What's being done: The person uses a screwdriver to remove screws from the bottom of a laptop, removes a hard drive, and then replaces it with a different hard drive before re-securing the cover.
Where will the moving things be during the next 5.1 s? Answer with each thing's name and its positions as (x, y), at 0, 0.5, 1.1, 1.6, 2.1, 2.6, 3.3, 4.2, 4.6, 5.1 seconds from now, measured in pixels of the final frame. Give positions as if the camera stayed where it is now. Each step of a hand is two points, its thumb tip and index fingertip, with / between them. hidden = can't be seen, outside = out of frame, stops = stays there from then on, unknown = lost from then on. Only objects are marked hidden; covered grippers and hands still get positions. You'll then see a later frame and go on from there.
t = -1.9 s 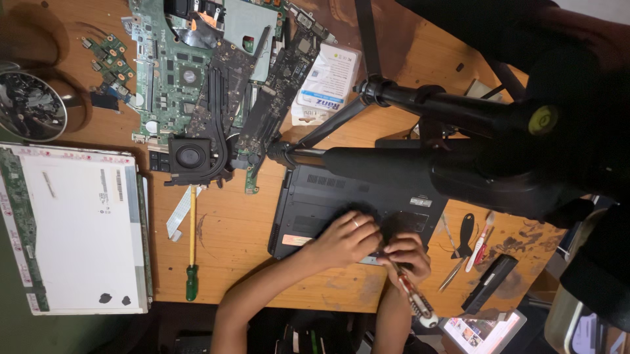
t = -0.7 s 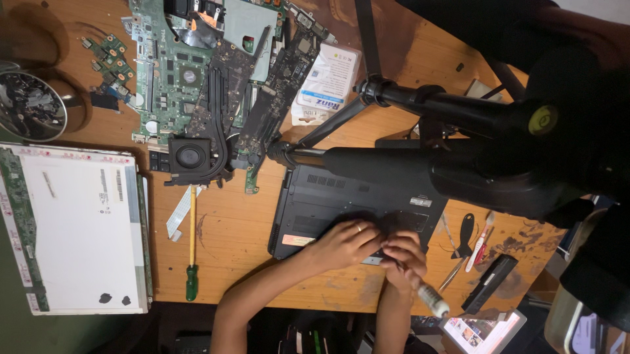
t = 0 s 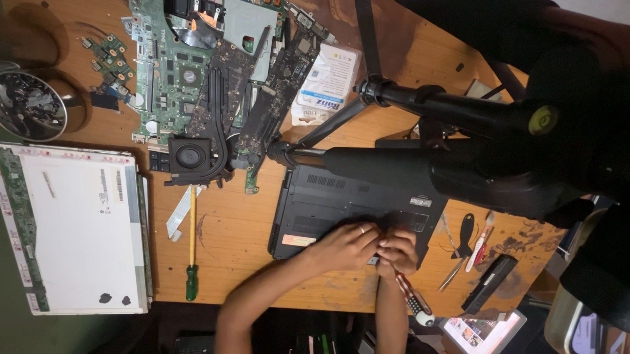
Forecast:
red and white screwdriver: (408, 292) (406, 286) (407, 287) (411, 283) (409, 285) (409, 281) (421, 289) (422, 279) (390, 293) (455, 289)
left hand: (371, 247)/(373, 240) (370, 241)/(369, 238) (371, 239)/(374, 238) (370, 239)/(375, 237) (375, 238)/(375, 237) (376, 240)/(374, 236) (368, 242)/(374, 236) (289, 187)/(289, 182) stops
right hand: (378, 260)/(382, 252) (373, 252)/(380, 246) (376, 253)/(378, 246) (374, 246)/(385, 243) (374, 249)/(382, 246) (375, 253)/(381, 245) (387, 261)/(385, 245) (392, 259)/(385, 240) (389, 269)/(392, 267) (458, 290)/(457, 286)

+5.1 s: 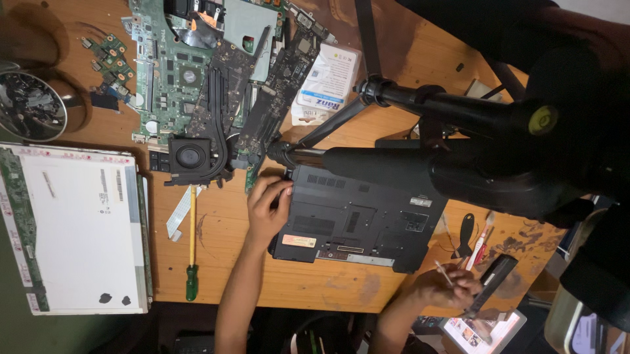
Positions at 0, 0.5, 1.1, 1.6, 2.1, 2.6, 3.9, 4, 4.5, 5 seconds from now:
red and white screwdriver: (455, 290) (446, 277) (442, 274) (460, 284) (453, 269) (379, 279) (431, 264) (432, 266) (434, 267) (429, 269)
left hand: (289, 187)/(289, 181) (289, 186)/(288, 181) (290, 186)/(290, 180) (344, 222)/(345, 219) (377, 197)/(381, 190) (376, 197)/(383, 190) (390, 231)/(388, 228) (396, 231)/(394, 227) (393, 227)/(411, 235) (398, 228)/(397, 232)
right hand: (458, 290)/(457, 287) (408, 241)/(408, 239) (406, 236)/(402, 231) (419, 245)/(423, 242) (415, 234)/(414, 234) (390, 238)/(383, 233) (401, 239)/(411, 236) (407, 253)/(420, 245) (419, 252)/(426, 248) (395, 252)/(406, 244)

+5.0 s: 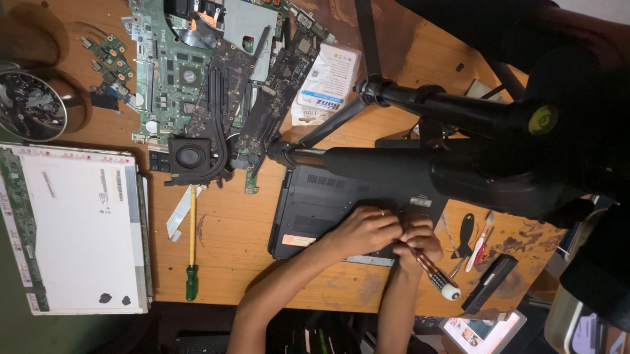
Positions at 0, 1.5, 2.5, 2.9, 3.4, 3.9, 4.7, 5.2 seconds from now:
red and white screwdriver: (429, 268) (443, 265) (443, 268) hidden (452, 263) hidden (441, 238) (443, 236)
left hand: (398, 227)/(397, 232) (390, 231)/(398, 229) (408, 241)/(396, 225) (387, 229)/(392, 221) (390, 229)/(395, 227) (392, 232)/(391, 231) (398, 239)/(400, 223) (390, 210)/(391, 205)
right hand: (395, 251)/(406, 243) (411, 238)/(407, 236) (417, 252)/(412, 246) (440, 248)/(452, 243) (418, 243)/(421, 236) (419, 252)/(423, 244) (434, 262)/(438, 255) (471, 248)/(473, 245)

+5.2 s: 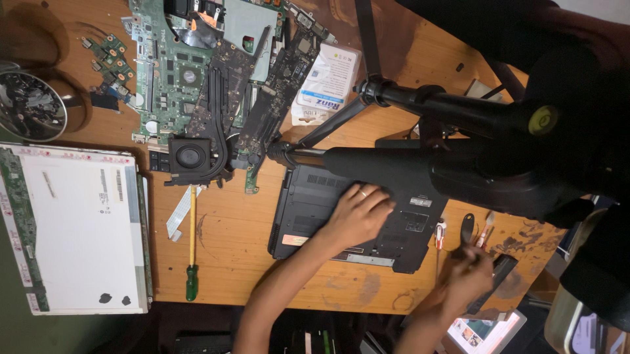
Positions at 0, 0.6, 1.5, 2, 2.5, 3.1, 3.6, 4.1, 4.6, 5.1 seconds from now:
thin metal pry tool: hidden (429, 245) (429, 236) (449, 245) (470, 256) (447, 226) (445, 228) (439, 224) hidden hidden
left hand: (391, 210)/(391, 205) (383, 206)/(388, 198) (378, 208)/(387, 198) stops
right hand: (471, 248)/(473, 245) (408, 233)/(412, 230) (401, 215)/(402, 216) (386, 228)/(386, 225) (467, 259)/(457, 257) (439, 232)/(435, 233) (436, 231)/(436, 222) (438, 232)/(442, 221) (454, 233)/(465, 223) (459, 238)/(456, 242)

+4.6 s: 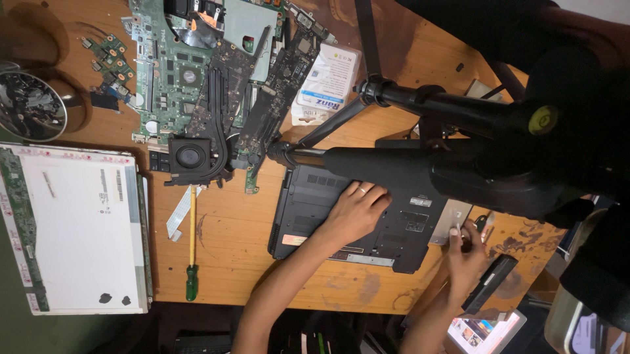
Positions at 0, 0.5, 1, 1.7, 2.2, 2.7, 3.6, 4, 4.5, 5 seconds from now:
silver optical drive: (450, 222) (454, 223) (468, 232) (415, 241) (422, 223) (418, 221) stops
left hand: (379, 208)/(387, 200) (378, 207)/(387, 199) (381, 207)/(388, 198) (389, 222)/(398, 191) (386, 218)/(403, 192) (387, 219)/(398, 198) stops
right hand: (455, 233)/(465, 223) (459, 238)/(457, 241) (461, 268)/(458, 262) (444, 282)/(453, 283) (434, 249)/(439, 237) (426, 246)/(433, 236) stops

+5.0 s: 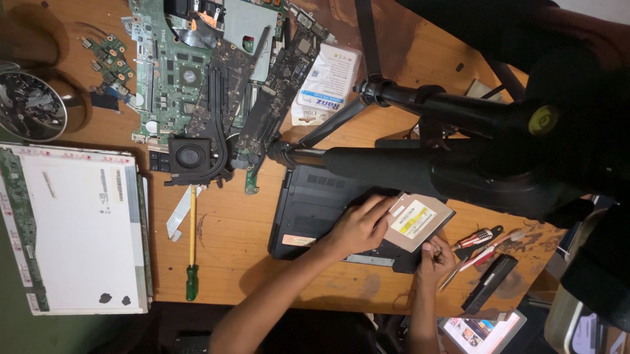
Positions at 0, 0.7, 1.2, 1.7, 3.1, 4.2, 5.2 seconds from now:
silver optical drive: (416, 221) (419, 225) (411, 223) (412, 221) (406, 219) (408, 221) (403, 236)
left hand: (388, 216)/(394, 199) (391, 218)/(396, 199) (390, 213)/(391, 194) (389, 214)/(389, 194) (386, 218)/(394, 197) (387, 222)/(392, 198) (370, 226)/(377, 236)
right hand: (427, 242)/(431, 236) (434, 241)/(439, 235) (436, 241)/(435, 233) (435, 237)/(433, 228) (441, 233)/(440, 230) (445, 228)/(445, 219) (423, 249)/(422, 251)

